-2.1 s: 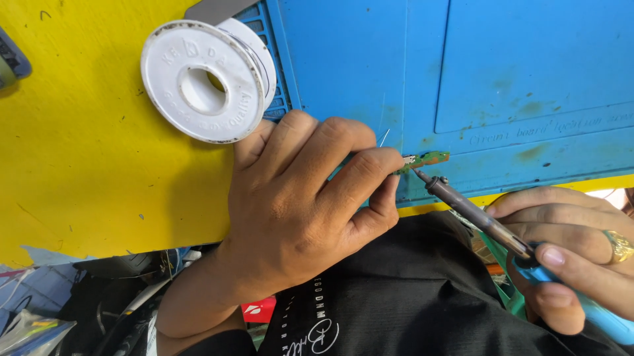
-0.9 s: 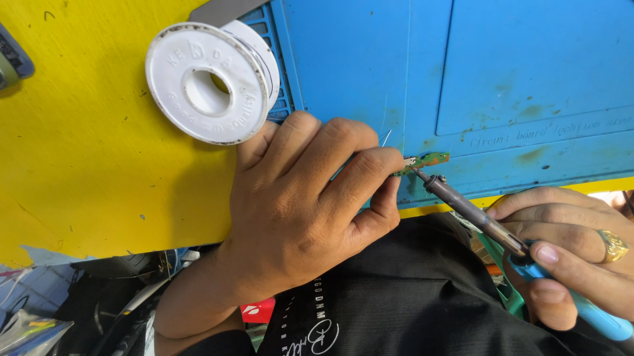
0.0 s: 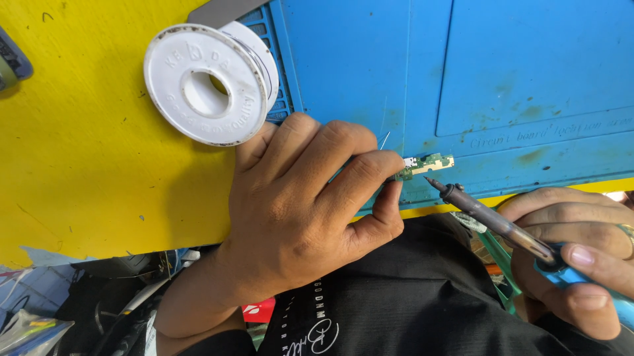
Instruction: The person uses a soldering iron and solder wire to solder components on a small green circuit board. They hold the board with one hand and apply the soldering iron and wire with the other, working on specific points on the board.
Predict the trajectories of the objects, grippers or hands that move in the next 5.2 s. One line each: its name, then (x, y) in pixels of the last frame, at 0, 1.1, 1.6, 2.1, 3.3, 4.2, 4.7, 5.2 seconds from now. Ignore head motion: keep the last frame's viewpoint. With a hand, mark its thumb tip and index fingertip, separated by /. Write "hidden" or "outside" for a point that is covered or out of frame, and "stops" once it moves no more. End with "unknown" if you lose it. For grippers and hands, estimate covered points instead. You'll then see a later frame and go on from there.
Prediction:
blue-handled soldering iron: (552, 261) (539, 247) (518, 255) (511, 247) outside (593, 242) (543, 261) (521, 259)
small green circuit board: (416, 166) (409, 174) (409, 174) (409, 174) (409, 174) (411, 171) (404, 166) (403, 166)
thin solder wire: (384, 141) (383, 213) (381, 161) (379, 155) (379, 160) (377, 140) stops
left hand: (383, 168)/(384, 167) (362, 218)/(359, 232) (351, 161)/(354, 182) (351, 157)/(351, 175) (353, 164)/(354, 187) (385, 179)/(390, 173) (376, 174)/(380, 170) (377, 175)/(375, 169)
right hand: (527, 288)/(529, 265) (557, 232)/(501, 232) (525, 277)/(526, 247) (525, 266)/(518, 239) outside (632, 262)/(577, 234) (574, 284)/(527, 257) (557, 295)/(549, 253)

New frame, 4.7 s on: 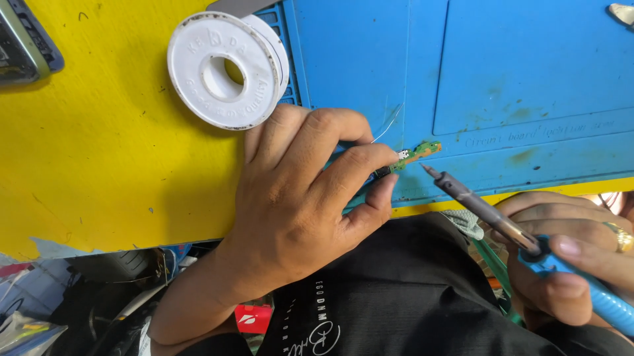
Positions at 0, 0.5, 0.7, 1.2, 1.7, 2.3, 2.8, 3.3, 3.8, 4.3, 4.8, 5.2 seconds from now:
blue-handled soldering iron: (537, 253) (516, 249) (515, 249) (517, 251) (523, 253) (528, 254) (525, 253) (536, 251) (527, 248) (524, 254) stops
left hand: (381, 164)/(385, 159) (382, 165)/(381, 158) (384, 163)/(379, 158) (382, 159)/(380, 159) (382, 160)/(378, 159) (406, 167)/(381, 165) (406, 165)/(381, 166) (403, 163)/(378, 164) stops
right hand: (564, 271)/(522, 252) (549, 283)/(541, 242) (541, 268)/(527, 241) (536, 243)/(502, 239) (541, 239)/(504, 252) (544, 234)/(515, 249) (540, 239)/(509, 255) (585, 274)/(549, 261) (561, 254)/(538, 256) (540, 237)/(511, 248) (567, 263)/(548, 249) (539, 236)/(516, 251)

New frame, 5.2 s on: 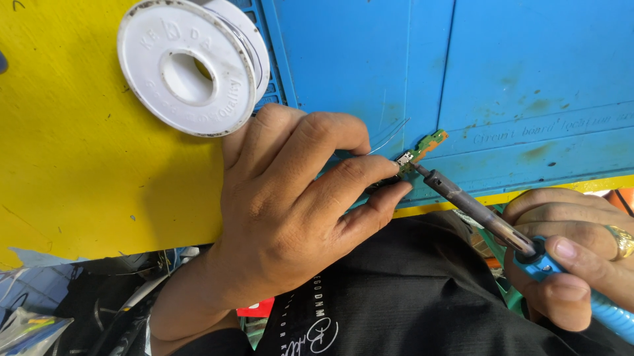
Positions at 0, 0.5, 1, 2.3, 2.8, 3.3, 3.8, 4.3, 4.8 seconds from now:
blue-handled soldering iron: (533, 254) (535, 253) (533, 253) (591, 255) (612, 238) outside outside outside (543, 269)
small green circuit board: (409, 160) (411, 159) (410, 159) (411, 162) (409, 166) (446, 179) (417, 167) (461, 192) (413, 182)
left hand: (403, 167)/(378, 171) (405, 166)/(379, 170) (403, 166)/(378, 170) (393, 163)/(382, 160) (406, 200)/(380, 211) (387, 198)/(417, 198) (375, 189)/(374, 178) (418, 216)/(420, 216) (388, 196)/(384, 220)
right hand: (551, 236)/(524, 249) (568, 271)/(558, 248) (555, 237)/(518, 244) (616, 283)/(607, 234) outside outside outside outside (536, 294)/(540, 266)

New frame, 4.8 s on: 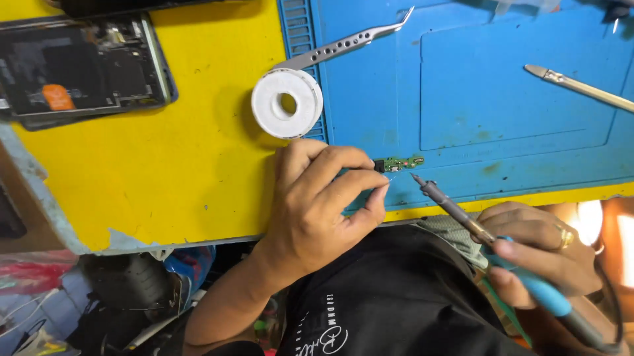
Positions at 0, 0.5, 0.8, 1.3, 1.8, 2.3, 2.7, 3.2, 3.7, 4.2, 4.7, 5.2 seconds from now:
blue-handled soldering iron: (498, 248) (487, 238) (484, 238) (478, 238) (476, 241) (471, 238) stops
small green circuit board: (396, 164) (398, 151) (398, 150) (394, 150) stops
left hand: (383, 175)/(381, 185) (374, 167)/(374, 183) (369, 164)/(372, 181) (363, 165)/(365, 182) (365, 163)/(362, 185) (374, 159)/(368, 184) (377, 152)/(369, 185) (379, 151)/(372, 182) (365, 160)/(364, 184) (372, 158)/(373, 155) (373, 158)/(370, 162) (374, 157)/(365, 169)
right hand: (497, 270)/(494, 244) (512, 257)/(492, 238) (508, 256)/(490, 234) (497, 257)/(480, 237) (490, 259)/(478, 240) (486, 257)/(473, 238) stops

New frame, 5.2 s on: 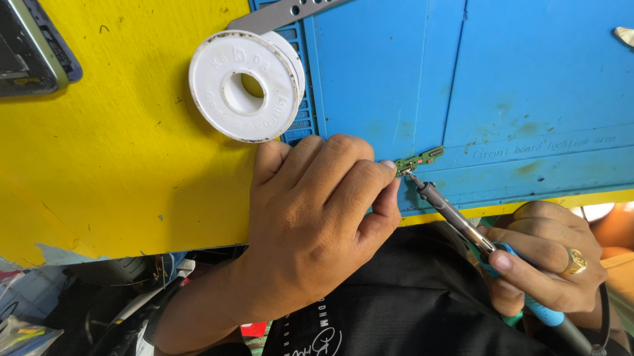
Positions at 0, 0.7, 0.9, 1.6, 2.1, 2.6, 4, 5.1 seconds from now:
right hand: (510, 278)/(496, 255) (515, 282)/(500, 257) (511, 280)/(495, 257) (507, 279)/(491, 256) (503, 275)/(493, 255) (522, 288)/(509, 256) (512, 276)/(496, 253) (521, 282)/(505, 256)

